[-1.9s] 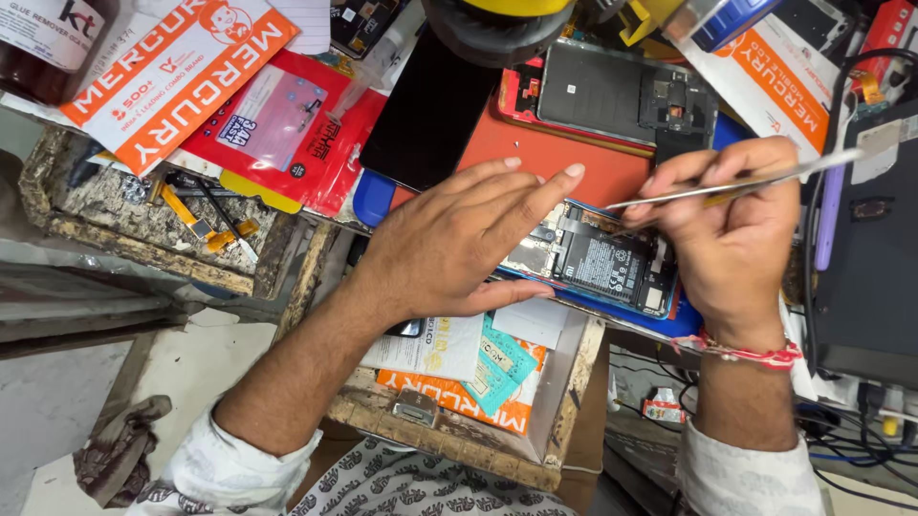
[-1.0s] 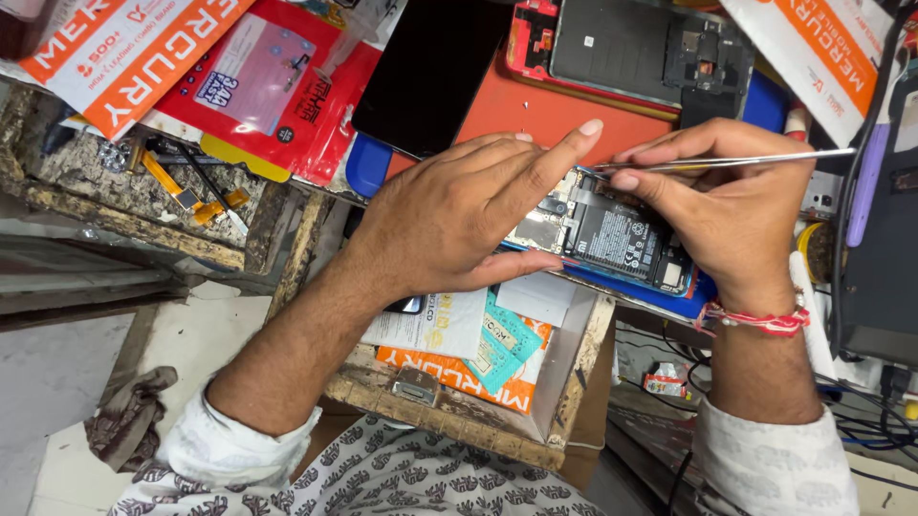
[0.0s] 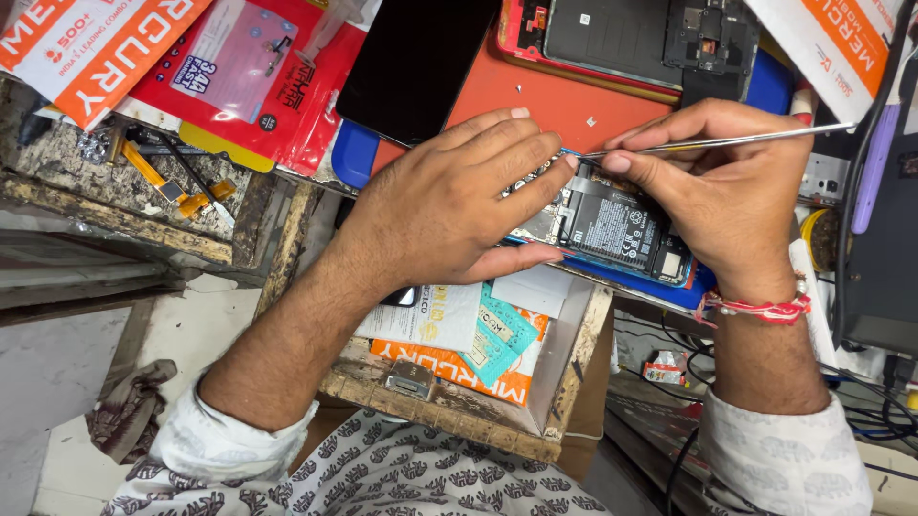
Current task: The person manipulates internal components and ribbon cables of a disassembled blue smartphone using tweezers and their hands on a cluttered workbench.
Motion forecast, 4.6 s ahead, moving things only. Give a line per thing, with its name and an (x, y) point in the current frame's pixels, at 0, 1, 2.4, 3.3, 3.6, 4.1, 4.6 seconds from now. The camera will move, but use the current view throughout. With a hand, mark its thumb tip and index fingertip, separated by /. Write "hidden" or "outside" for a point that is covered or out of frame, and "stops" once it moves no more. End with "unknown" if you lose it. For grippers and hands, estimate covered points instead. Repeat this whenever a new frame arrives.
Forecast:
metal tweezers: (720, 142) (726, 141) (716, 151) (629, 359) (589, 356) (533, 340) (580, 362)
left hand: (557, 261)/(562, 163) (555, 258)/(557, 159) (558, 254)/(559, 167) (541, 247)/(540, 224) (536, 248)/(534, 232) stops
right hand: (616, 148)/(639, 146) (614, 147)/(638, 147) (609, 156)/(624, 153) (633, 293)/(634, 257) (598, 293)/(610, 252) (548, 282)/(560, 238) (589, 297)/(606, 256)

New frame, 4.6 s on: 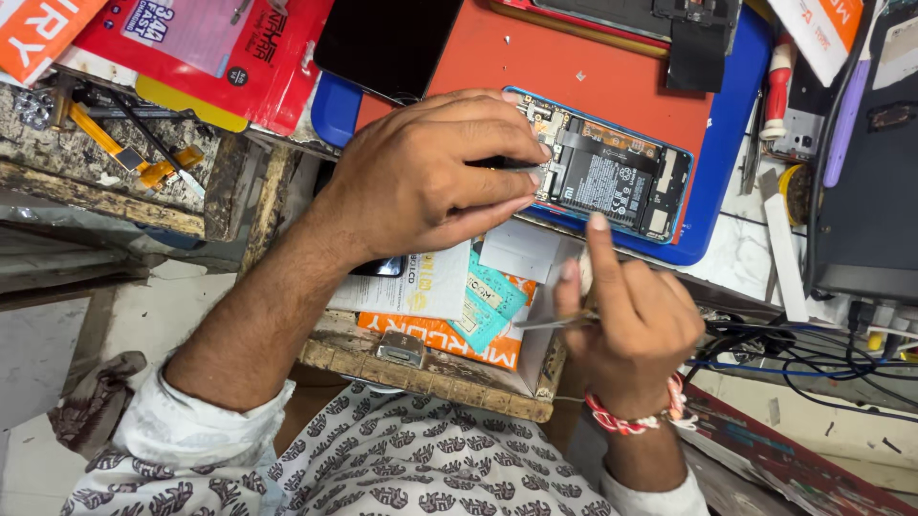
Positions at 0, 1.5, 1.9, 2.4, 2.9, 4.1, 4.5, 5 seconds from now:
metal tweezers: (571, 321) (688, 257) (681, 257) (680, 253) (676, 239) (660, 225) stops
left hand: (524, 204)/(527, 188) (522, 218)/(533, 205) (519, 210)/(538, 195) (522, 211)/(532, 201) (519, 220)/(517, 208) (506, 241)/(530, 194) (509, 226)/(506, 171) (497, 207)/(501, 184)
right hand: (577, 256)/(595, 211) (599, 230)/(611, 203) (592, 227)/(606, 208) (593, 224)/(601, 208) (582, 215)/(591, 201) (570, 201)/(589, 201) stops

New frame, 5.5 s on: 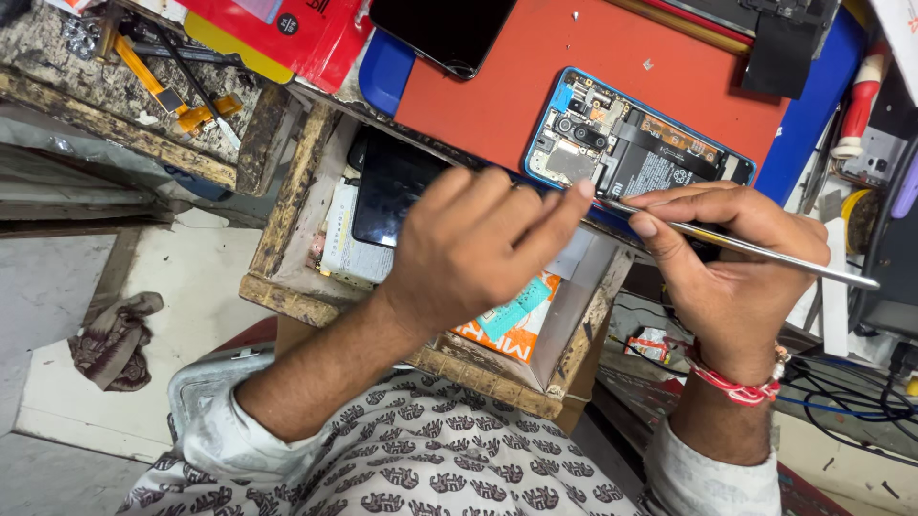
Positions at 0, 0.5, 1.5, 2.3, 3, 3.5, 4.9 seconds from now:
metal tweezers: (737, 244) (736, 246) (741, 249) (739, 248) (735, 252) (732, 254) (693, 247)
left hand: (559, 210)/(581, 181) (539, 207)/(566, 168) (574, 195)/(570, 182) (552, 217)/(565, 192) (552, 218)/(570, 194) (551, 226)/(576, 194) (537, 215)/(544, 192)
right hand: (638, 206)/(661, 205) (638, 206)/(661, 209) (637, 210)/(659, 209) (635, 207)/(661, 210) (633, 208)/(658, 207) (633, 210)/(656, 212) (598, 192)/(622, 194)

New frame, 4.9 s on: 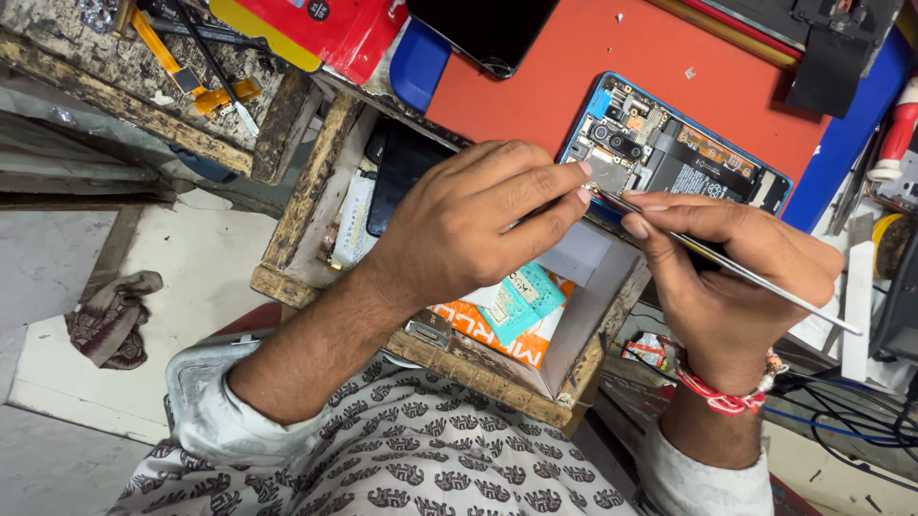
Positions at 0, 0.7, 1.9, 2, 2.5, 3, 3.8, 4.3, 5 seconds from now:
metal tweezers: (726, 262) (731, 258) (741, 252) (738, 252) (737, 249) (743, 245) outside outside outside
black motherboard cover with flap: (836, 46) (836, 46) (836, 46) (836, 46) (836, 46) (836, 46) (836, 46) (836, 46) outside
left hand: (563, 220)/(574, 197) (566, 220)/(580, 188) (558, 219)/(577, 191) (558, 218)/(576, 193) (559, 221)/(576, 192) (556, 217)/(563, 201) (556, 212)/(584, 182) (564, 226)/(594, 201) (606, 243)/(636, 195)
right hand: (628, 201)/(654, 204) (627, 202)/(657, 206) (633, 199)/(664, 200) (632, 198)/(662, 198) (626, 196)/(653, 189) (631, 196)/(658, 184) (912, 208)/(894, 218) (845, 210)/(906, 207) outside

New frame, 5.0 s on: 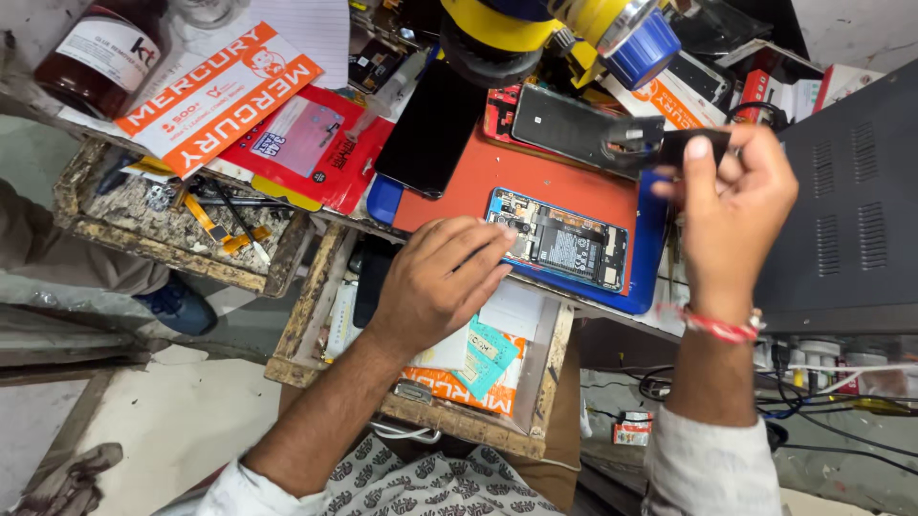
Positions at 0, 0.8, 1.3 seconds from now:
metal tweezers: (645, 210) (644, 231) (644, 231)
black motherboard cover with flap: (657, 143) (549, 247) (531, 279)
left hand: (506, 270)/(510, 236) (540, 297)/(538, 164) (515, 319)/(528, 183)
right hand: (698, 134)/(702, 140) (542, 288)/(564, 225) (523, 317)/(551, 261)

